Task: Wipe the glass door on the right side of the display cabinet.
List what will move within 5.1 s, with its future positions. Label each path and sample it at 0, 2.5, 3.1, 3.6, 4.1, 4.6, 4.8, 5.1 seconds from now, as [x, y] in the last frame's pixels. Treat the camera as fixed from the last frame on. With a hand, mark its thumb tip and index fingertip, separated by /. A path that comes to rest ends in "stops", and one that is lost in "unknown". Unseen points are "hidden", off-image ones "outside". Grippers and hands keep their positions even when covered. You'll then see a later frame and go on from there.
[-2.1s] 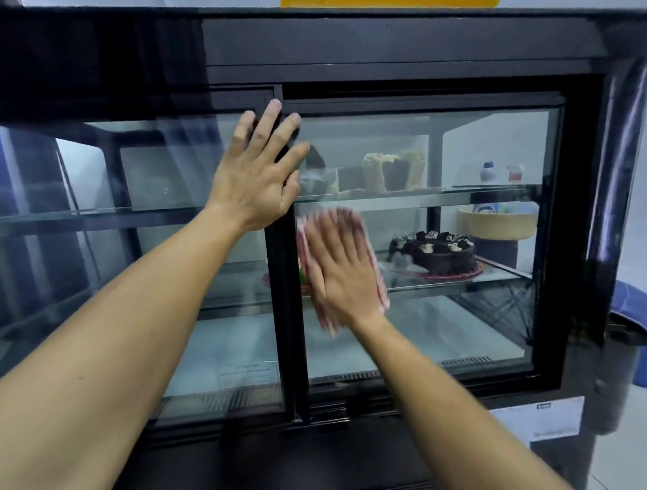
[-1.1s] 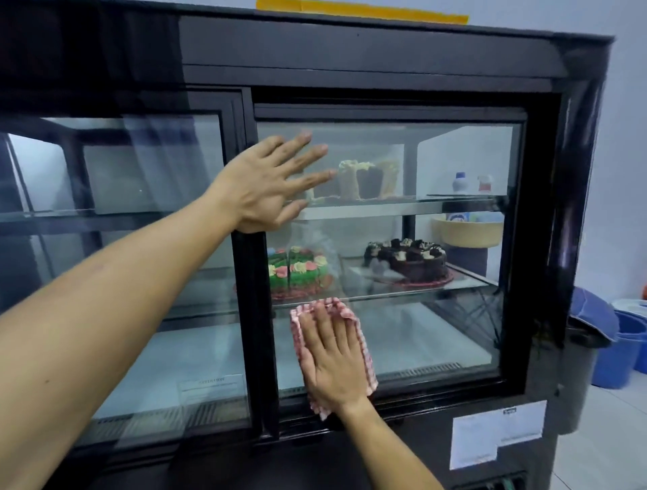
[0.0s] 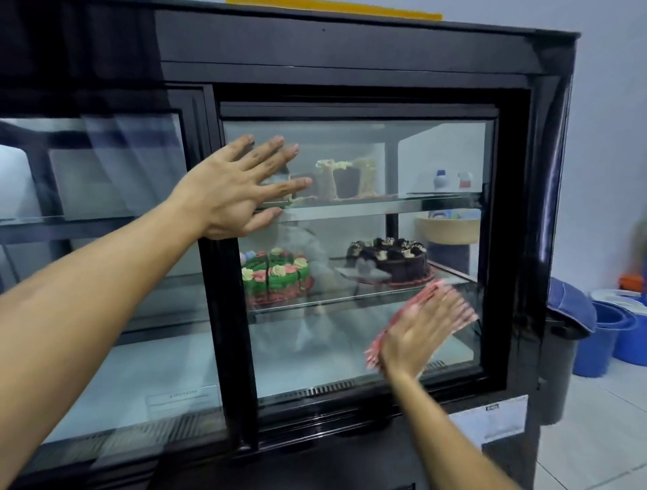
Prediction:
red and white checkered cloth: [422, 325] [414, 377] [468, 309] [333, 393] [437, 355] [298, 385] [370, 378] [312, 404]
right hand: [419, 308]/[453, 291] [434, 335]/[457, 343] [474, 292]/[500, 282] [359, 369]/[388, 370] [450, 327]/[468, 336] [273, 400]/[262, 364] [361, 397]/[337, 375] [298, 431]/[268, 415]

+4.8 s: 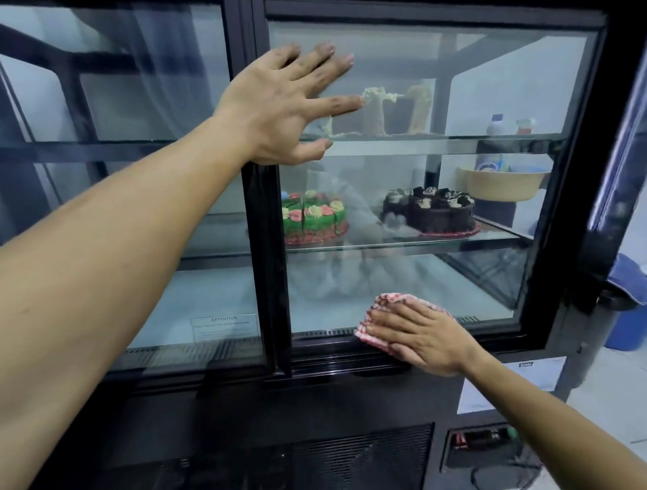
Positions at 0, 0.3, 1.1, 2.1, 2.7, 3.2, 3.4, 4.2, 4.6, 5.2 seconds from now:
red and white checkered cloth: [404, 324] [344, 343] [372, 301] [363, 342] [359, 342] [345, 347] [374, 347] [406, 341] [406, 343] [387, 347]
left hand: [333, 141]/[361, 89] [332, 142]/[363, 91] [338, 194]/[375, 163] [352, 222]/[387, 175] [352, 221]/[385, 176] [354, 219]/[385, 175] [352, 219]/[386, 176] [356, 220]/[388, 174] stops
right hand: [393, 341]/[370, 318] [330, 365]/[301, 348] [355, 312]/[326, 294] [347, 368]/[317, 353] [338, 371]/[312, 354] [318, 378]/[297, 356] [348, 374]/[327, 347] [384, 376]/[360, 347] [383, 375]/[359, 347] [364, 381]/[341, 349]

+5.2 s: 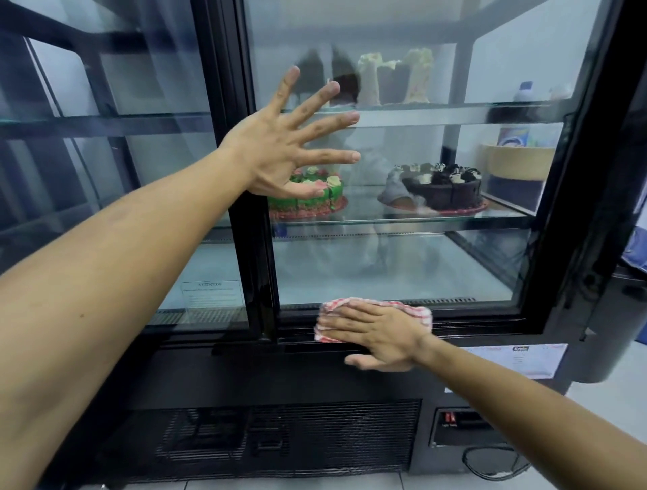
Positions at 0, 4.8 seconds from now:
left hand: [330, 193]/[365, 144] [340, 205]/[367, 146]

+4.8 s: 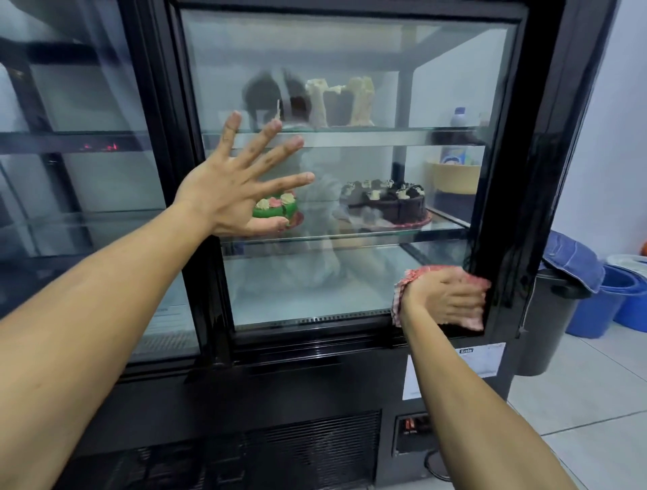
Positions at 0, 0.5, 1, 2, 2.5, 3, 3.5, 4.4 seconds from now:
red and white checkered cloth: hidden hidden [456, 182] [439, 68] [328, 69] [371, 84] [344, 99] outside
left hand: [289, 225]/[312, 167] [289, 224]/[311, 168] [287, 206]/[306, 158] [231, 59]/[217, 4] [228, 56]/outside [206, 29]/outside [201, 29]/outside [201, 28]/outside

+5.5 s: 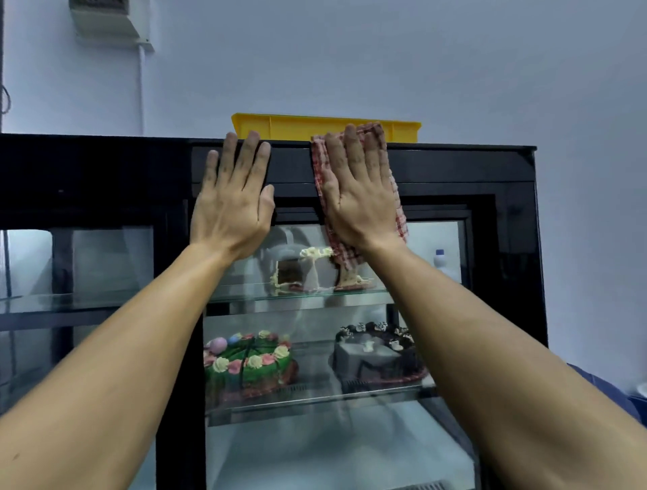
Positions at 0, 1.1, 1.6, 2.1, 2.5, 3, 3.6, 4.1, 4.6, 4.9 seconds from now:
red and white checkered cloth: [358, 194] [399, 202] [409, 202] [427, 200] [507, 193] [497, 195] [498, 220] [509, 236] [500, 210] [512, 212]
left hand: [266, 187]/[256, 140] [298, 183]/[293, 143] [306, 188]/[290, 146] [336, 177]/[328, 134] [338, 177]/[333, 137] [339, 176]/[333, 136] [343, 177]/[342, 138] [370, 199]/[367, 158] [377, 187]/[373, 145] [377, 188]/[373, 145]
right hand: [332, 170]/[339, 133] [380, 180]/[386, 144] [390, 181]/[397, 146] [404, 176]/[410, 142] [501, 169]/[521, 146] [480, 171]/[490, 140] [479, 196]/[488, 165] [498, 208]/[508, 178] [484, 185]/[494, 154] [498, 185]/[508, 155]

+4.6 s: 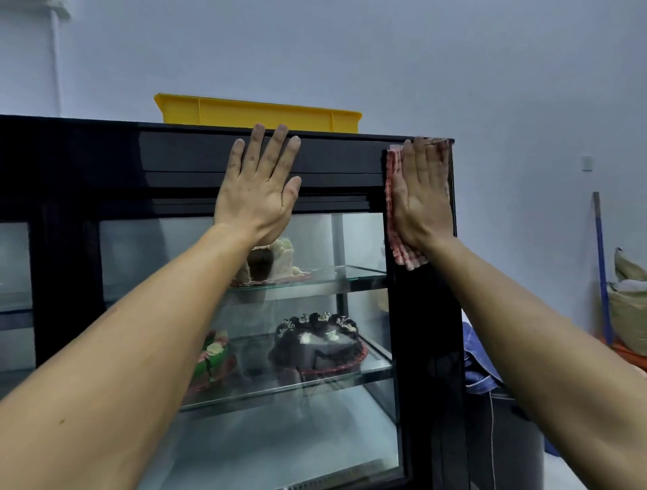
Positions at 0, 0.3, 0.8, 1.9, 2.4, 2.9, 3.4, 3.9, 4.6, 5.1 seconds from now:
red and white checkered cloth: [419, 201] [430, 203] [438, 336] [438, 381] [434, 283] [439, 467] [437, 470] [434, 416] [427, 231] [370, 248]
left hand: [293, 177]/[288, 133] [293, 178]/[288, 132] [294, 176]/[287, 133] [326, 289]/[327, 247] [327, 289]/[327, 248] [327, 288]/[325, 248] [327, 289]/[326, 247] [327, 289]/[326, 248] [328, 288]/[326, 246] [326, 287]/[315, 245]
right hand: [403, 176]/[413, 145] [416, 177]/[427, 147] [425, 309]/[441, 278] [431, 349]/[455, 321] [426, 256]/[447, 232] [457, 437]/[476, 435] [449, 454]/[478, 432] [445, 389]/[469, 376] [421, 203]/[450, 186] [354, 221]/[363, 196]

